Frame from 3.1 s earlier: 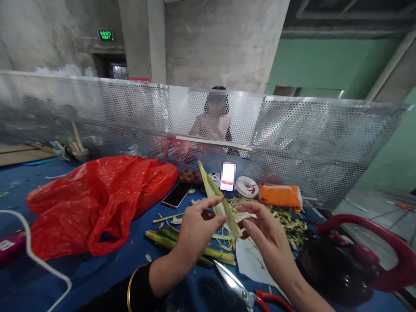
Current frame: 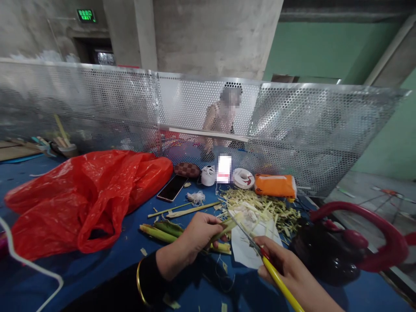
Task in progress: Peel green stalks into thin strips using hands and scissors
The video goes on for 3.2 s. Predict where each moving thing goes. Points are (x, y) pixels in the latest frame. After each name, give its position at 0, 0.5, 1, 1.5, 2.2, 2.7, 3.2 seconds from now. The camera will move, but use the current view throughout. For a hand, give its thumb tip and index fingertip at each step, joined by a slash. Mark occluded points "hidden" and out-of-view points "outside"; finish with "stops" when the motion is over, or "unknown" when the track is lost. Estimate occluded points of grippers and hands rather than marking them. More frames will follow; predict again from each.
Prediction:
pale green stalk piece: (225, 227) (226, 228) (223, 230) (222, 231) (205, 239) (207, 225) (218, 217)
left hand: (224, 230)/(228, 233) (226, 229)/(228, 233) (226, 230)/(227, 233) (227, 229)/(226, 233) (214, 208)/(215, 204) (200, 197)/(202, 193) unknown
right hand: (256, 268)/(251, 254) (253, 269)/(247, 248) (247, 265)/(243, 250) (245, 265)/(244, 254) (267, 260)/(258, 245) (265, 259)/(259, 250) (235, 247)/(242, 268)

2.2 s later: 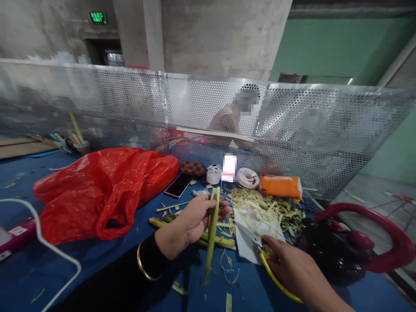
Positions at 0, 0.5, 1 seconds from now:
pale green stalk piece: (212, 232) (214, 220) (224, 213)
left hand: (221, 205)/(222, 201) (207, 193)/(209, 190) unknown
right hand: (270, 257)/(261, 242) (269, 256)/(263, 247) (241, 241)/(247, 261)

